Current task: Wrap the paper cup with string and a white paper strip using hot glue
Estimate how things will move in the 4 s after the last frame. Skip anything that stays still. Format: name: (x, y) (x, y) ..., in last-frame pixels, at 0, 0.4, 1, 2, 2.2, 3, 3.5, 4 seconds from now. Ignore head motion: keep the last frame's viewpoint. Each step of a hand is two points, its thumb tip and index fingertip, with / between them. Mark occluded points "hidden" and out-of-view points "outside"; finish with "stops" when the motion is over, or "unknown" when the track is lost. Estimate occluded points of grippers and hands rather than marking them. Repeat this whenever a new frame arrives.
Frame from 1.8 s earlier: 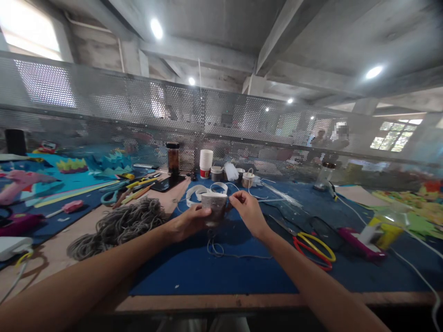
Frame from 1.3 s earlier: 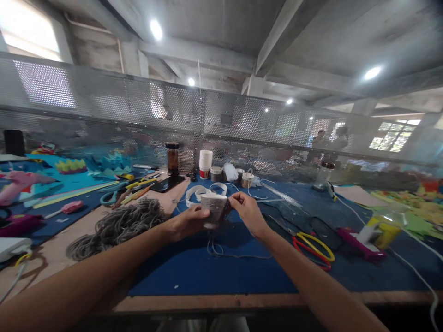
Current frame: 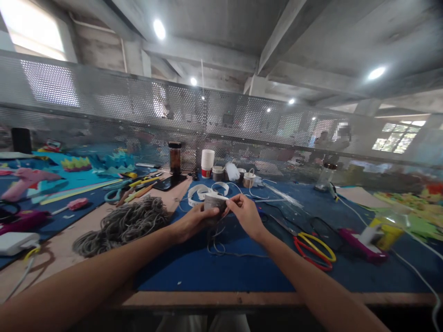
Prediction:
string-wrapped paper cup: (215, 207) (210, 204) (210, 201) stops
blue hot glue gun: hidden (252, 206) (247, 203) (246, 180) (244, 179) (242, 203) (238, 206) (236, 206)
loose strand of grey string: (217, 246) (217, 245) (216, 240) (213, 240) stops
left hand: (220, 210)/(225, 207) (214, 203)/(222, 204) (207, 197)/(218, 198) (204, 193)/(216, 195) (204, 195)/(215, 195) (207, 198)/(216, 196) stops
right hand: (228, 200)/(230, 203) (221, 210)/(221, 206) (249, 205)/(253, 206) (247, 190)/(247, 194) (245, 188)/(246, 193) (234, 208)/(240, 211) (234, 209)/(238, 211) (235, 212)/(237, 212)

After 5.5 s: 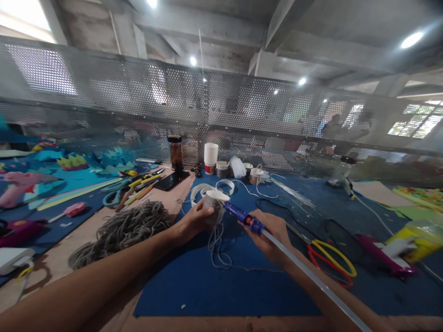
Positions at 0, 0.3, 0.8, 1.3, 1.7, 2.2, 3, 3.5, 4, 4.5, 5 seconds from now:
left hand: (214, 209)/(220, 200) (214, 209)/(220, 201) (212, 207)/(219, 201) (213, 208)/(219, 202) (211, 208)/(220, 203) (209, 206)/(220, 201) (207, 206)/(219, 204) (206, 205)/(218, 202) (205, 204)/(219, 201) (204, 205)/(219, 200) (202, 203)/(219, 202)

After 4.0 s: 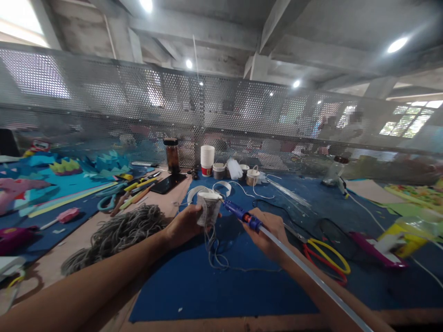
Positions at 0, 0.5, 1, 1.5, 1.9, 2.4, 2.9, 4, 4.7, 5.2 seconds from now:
blue hot glue gun: (243, 217) (243, 217) (242, 217) (242, 218) (243, 218) (259, 194) (251, 208) hidden hidden hidden
left hand: (201, 206)/(215, 202) (200, 207)/(215, 202) (198, 205)/(215, 203) (199, 206)/(216, 204) (202, 206)/(216, 204) (203, 207)/(216, 203) (209, 211)/(217, 206) (213, 218)/(222, 206) (212, 218)/(224, 208) (211, 220)/(225, 209)
right hand: (245, 221)/(248, 223) (245, 222)/(248, 224) (244, 221)/(249, 223) (243, 223)/(248, 225) (244, 223)/(248, 225) (251, 201)/(253, 210) (253, 202)/(260, 212) (231, 205)/(232, 208) stops

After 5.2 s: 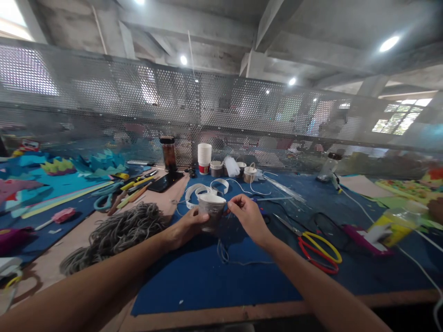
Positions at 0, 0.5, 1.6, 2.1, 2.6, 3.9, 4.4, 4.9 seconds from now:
loose strand of grey string: (222, 251) (222, 251) (222, 251) (223, 251) (223, 252) (226, 252) (227, 253) (231, 249)

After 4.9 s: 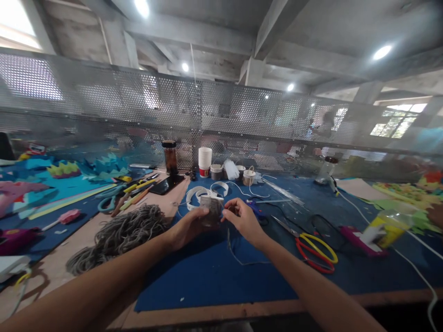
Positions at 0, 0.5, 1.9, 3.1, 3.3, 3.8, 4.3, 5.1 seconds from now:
blue hot glue gun: (255, 210) (255, 210) (246, 193) (237, 212) stops
loose strand of grey string: (230, 248) (230, 249) (217, 244) stops
left hand: (209, 209)/(221, 207) (211, 209)/(221, 209) (204, 205)/(214, 206) stops
right hand: (224, 210)/(226, 208) (221, 213)/(220, 215) (250, 196)/(251, 203) (233, 218)/(237, 219) (233, 217)/(237, 217) (235, 220)/(236, 218) (235, 221)/(237, 219) (238, 218)/(239, 219)

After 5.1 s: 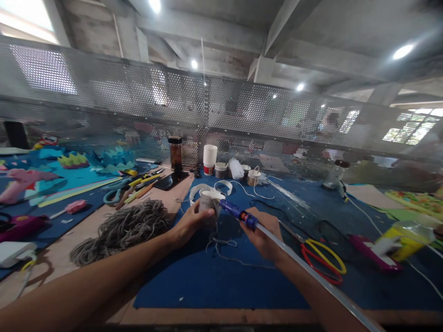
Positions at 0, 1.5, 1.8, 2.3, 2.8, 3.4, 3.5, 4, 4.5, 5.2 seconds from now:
left hand: (215, 210)/(216, 203) (210, 206)/(216, 203) (209, 206)/(216, 204) (207, 205)/(215, 206) (205, 204)/(215, 203) (207, 205)/(216, 206) stops

